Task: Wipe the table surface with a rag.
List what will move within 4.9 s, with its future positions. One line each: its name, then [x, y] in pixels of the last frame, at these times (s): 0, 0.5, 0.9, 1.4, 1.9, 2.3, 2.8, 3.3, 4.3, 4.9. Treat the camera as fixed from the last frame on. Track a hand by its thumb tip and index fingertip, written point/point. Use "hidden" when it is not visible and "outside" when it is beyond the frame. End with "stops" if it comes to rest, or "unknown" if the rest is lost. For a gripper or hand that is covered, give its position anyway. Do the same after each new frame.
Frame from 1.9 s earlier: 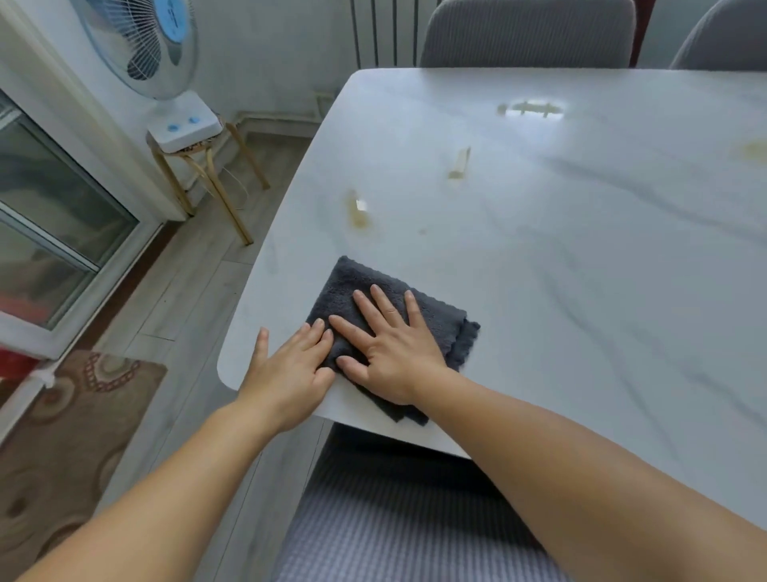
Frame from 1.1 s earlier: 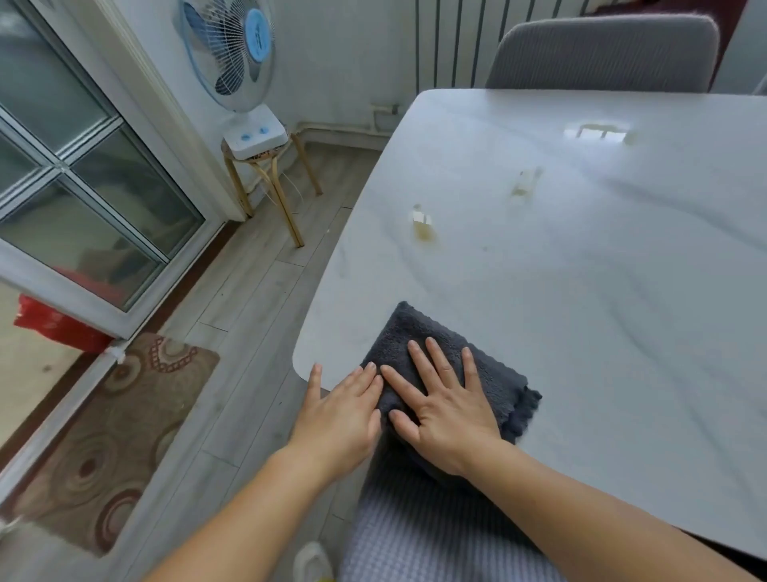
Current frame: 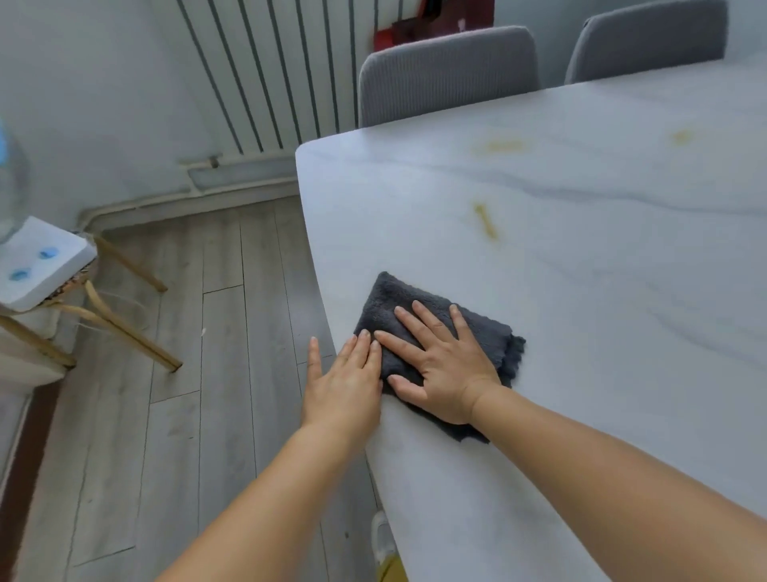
dark gray rag: [437, 352] [393, 252] [404, 315] [508, 355] [611, 277] [558, 243] [402, 197] [354, 185] [432, 132] [442, 140]
left hand: [376, 366]/[375, 325] [340, 256]/[347, 229] [345, 305]/[374, 274] [463, 316]/[503, 296] [567, 242]/[601, 233] [515, 205]/[547, 204] [373, 166]/[405, 161] [313, 159]/[334, 171] [416, 120]/[442, 114] [438, 121]/[468, 127]
right hand: [391, 373]/[376, 324] [351, 260]/[349, 226] [356, 311]/[372, 277] [461, 321]/[506, 299] [570, 244]/[607, 235] [522, 217]/[551, 200] [373, 172]/[406, 166] [324, 167]/[353, 163] [413, 110]/[442, 105] [434, 121]/[466, 122]

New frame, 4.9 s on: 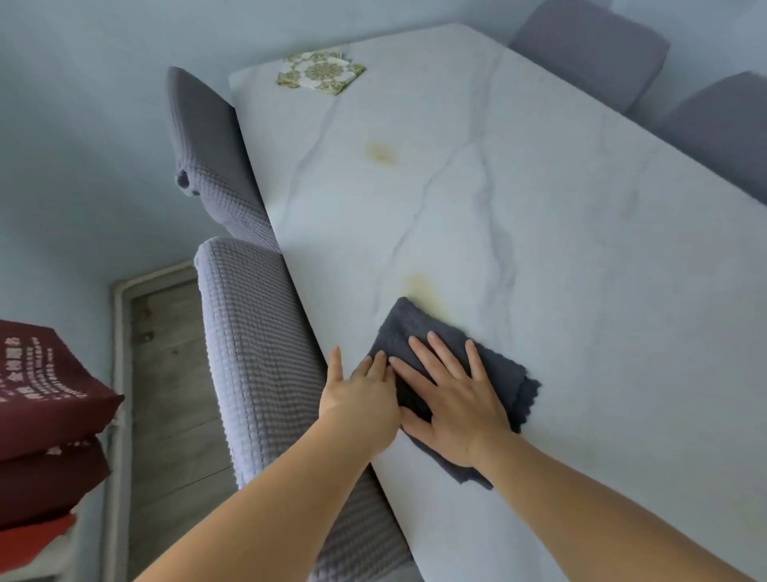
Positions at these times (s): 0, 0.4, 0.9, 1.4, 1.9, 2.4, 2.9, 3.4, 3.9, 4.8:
dark gray rag: [451, 386] [419, 267] [407, 249] [340, 333] [361, 288] [440, 174] [417, 139] [365, 146] [326, 92] [329, 76]
left hand: [391, 396]/[395, 349] [372, 298]/[377, 266] [358, 279]/[366, 251] [328, 347]/[340, 311] [355, 303]/[375, 279] [368, 210]/[390, 197] [322, 197]/[347, 190] [322, 172]/[345, 169] [292, 120]/[312, 110] [280, 115]/[303, 107]
right hand: [394, 402]/[392, 350] [383, 297]/[375, 263] [374, 273]/[369, 243] [323, 346]/[341, 309] [355, 305]/[378, 273] [450, 202]/[477, 188] [428, 178]/[452, 165] [384, 193]/[413, 187] [358, 136]/[384, 129] [362, 122]/[388, 116]

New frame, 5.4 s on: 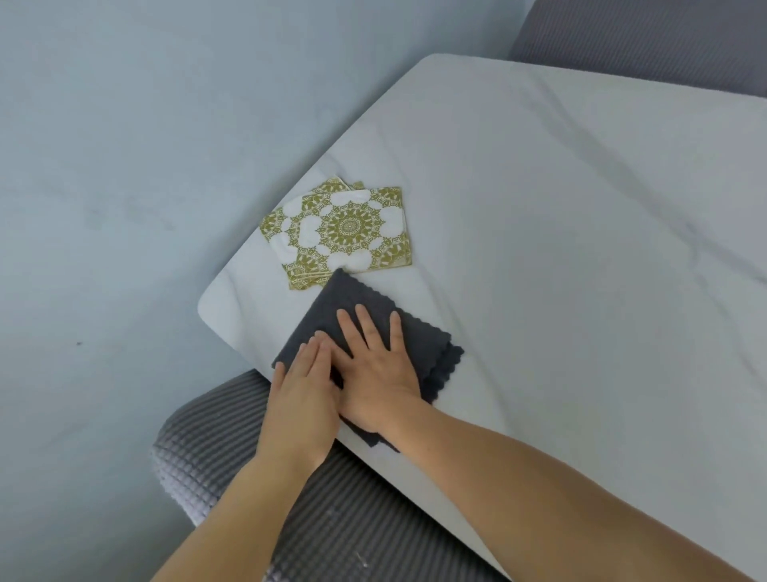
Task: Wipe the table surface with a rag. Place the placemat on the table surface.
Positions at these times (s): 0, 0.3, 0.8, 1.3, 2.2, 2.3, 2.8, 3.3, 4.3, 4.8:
dark gray rag: [366, 356] [413, 432] outside outside hidden hidden hidden hidden hidden hidden
left hand: [324, 372]/[321, 326] [345, 427]/[367, 402] [561, 580]/[617, 541] outside/[673, 521] outside outside outside outside [299, 324]/[309, 308] [322, 255]/[329, 243]
right hand: [321, 373]/[320, 323] [356, 444]/[345, 387] outside/[596, 510] [668, 575]/[650, 495] outside outside outside outside [408, 340]/[405, 306] [382, 264]/[385, 243]

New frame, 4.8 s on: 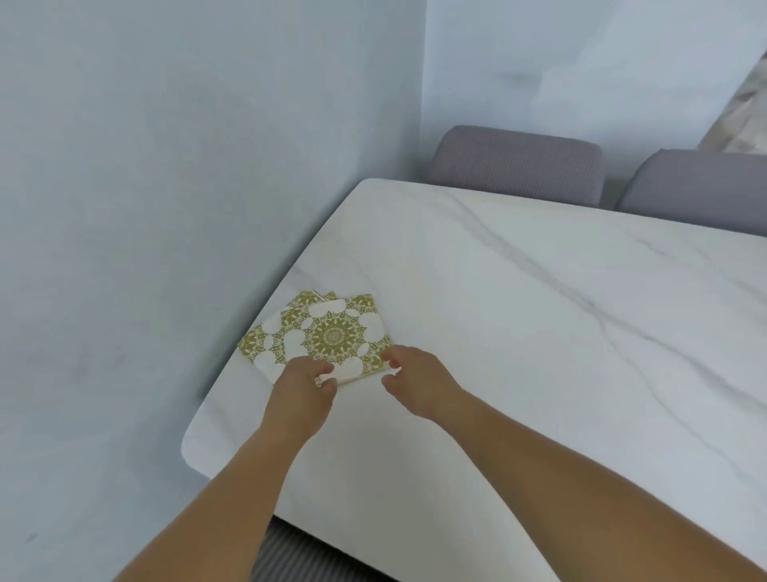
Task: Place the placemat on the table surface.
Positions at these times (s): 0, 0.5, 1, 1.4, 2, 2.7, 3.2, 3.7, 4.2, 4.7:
green and white patterned placemat: [334, 336] [332, 336] [333, 336] [336, 336] [417, 310] [559, 273] [478, 204] [477, 233] [480, 235] [483, 235]
green and white patterned placemat: hidden hidden hidden hidden [341, 302] [433, 275] [404, 225] [409, 246] [418, 249] [443, 284]
left hand: [329, 374]/[330, 359] [280, 354]/[264, 354] [300, 332]/[292, 341] [307, 339]/[299, 323] [347, 301]/[368, 300] [431, 286]/[436, 277] [399, 234]/[409, 224] [405, 254]/[415, 245] [415, 257]/[424, 247] [440, 293]/[452, 277]
right hand: [386, 372]/[380, 350] [357, 329]/[379, 314] [350, 325]/[378, 325] [349, 332]/[362, 315] [459, 282]/[458, 310] [580, 249]/[585, 248] [494, 186]/[498, 184] [501, 241]/[526, 221] [509, 245]/[524, 219] [464, 284]/[455, 291]

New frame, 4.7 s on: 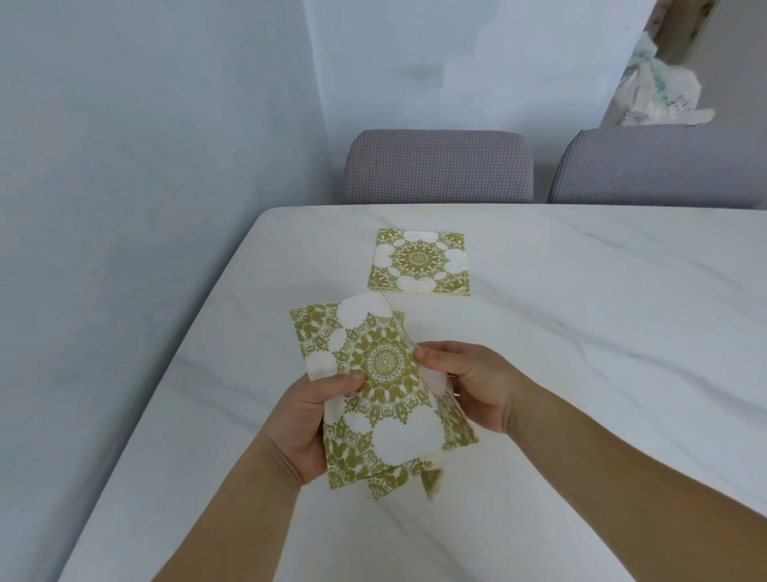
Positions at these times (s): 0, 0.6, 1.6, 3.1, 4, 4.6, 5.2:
green and white patterned placemat: [382, 364] [428, 462] [453, 512] outside [414, 569] stops
green and white patterned placemat: hidden hidden hidden [181, 572] outside outside outside
left hand: [379, 388]/[391, 358] [430, 546]/[430, 470] outside/[490, 566] outside/[168, 533] outside/[359, 547] outside/[591, 557] outside
right hand: [411, 357]/[401, 358] [485, 406]/[476, 367] [568, 534]/[595, 561] outside outside outside/[745, 577] outside

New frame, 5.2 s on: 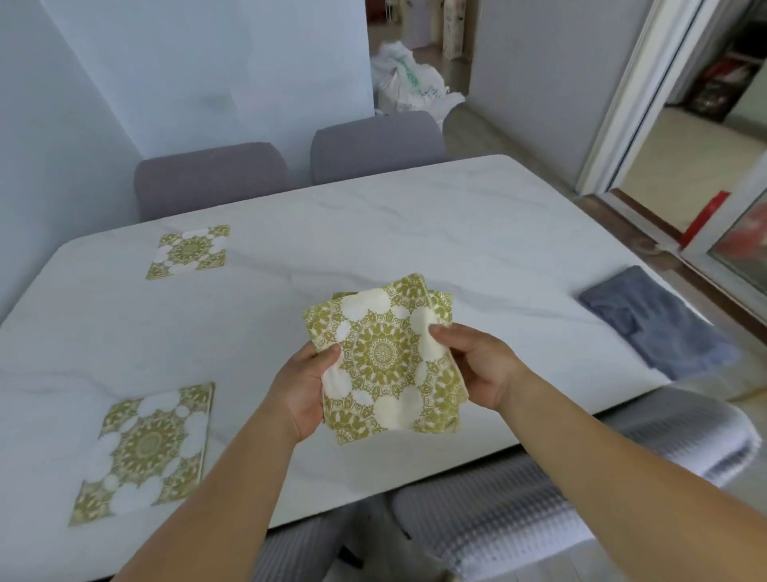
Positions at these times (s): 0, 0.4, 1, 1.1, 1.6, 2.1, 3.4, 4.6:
green and white patterned placemat: [413, 354] [463, 312] [484, 264] [485, 247] [465, 198] [417, 178] [417, 182] [435, 184]
green and white patterned placemat: [382, 353] [410, 319] [428, 267] [429, 252] [420, 218] [383, 227] [397, 217] [481, 345]
left hand: [342, 348]/[352, 336] [366, 311]/[378, 307] [402, 279]/[404, 259] [407, 264]/[407, 246] [403, 225]/[403, 210] [368, 231]/[369, 218] [382, 221]/[385, 208] [436, 351]/[431, 338]
right hand: [425, 333]/[417, 339] [480, 291]/[475, 307] [491, 257]/[478, 256] [486, 249]/[473, 251] [473, 195]/[468, 204] [434, 179]/[427, 177] [429, 186]/[429, 182] [502, 332]/[507, 330]

